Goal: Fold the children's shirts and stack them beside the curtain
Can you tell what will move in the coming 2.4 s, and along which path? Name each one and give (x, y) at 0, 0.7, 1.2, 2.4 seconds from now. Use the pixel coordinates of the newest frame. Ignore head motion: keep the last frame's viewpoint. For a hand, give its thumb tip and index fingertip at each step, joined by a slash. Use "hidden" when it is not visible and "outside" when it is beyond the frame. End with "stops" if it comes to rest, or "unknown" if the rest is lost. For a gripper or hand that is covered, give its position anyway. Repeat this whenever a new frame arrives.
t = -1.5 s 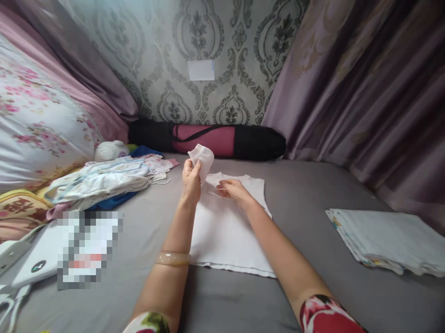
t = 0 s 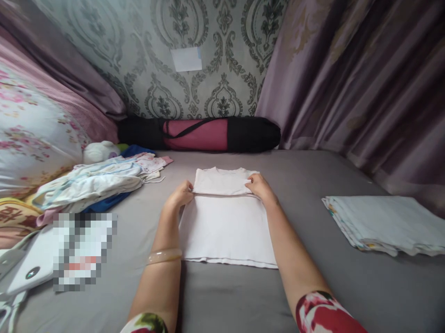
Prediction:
left hand: (190, 197)/(193, 191) (210, 189)/(212, 179) (214, 188)/(209, 179) (197, 191)/(196, 187)
right hand: (247, 184)/(247, 179) (212, 192)/(212, 181) (221, 191)/(226, 180) (201, 183)/(198, 180)

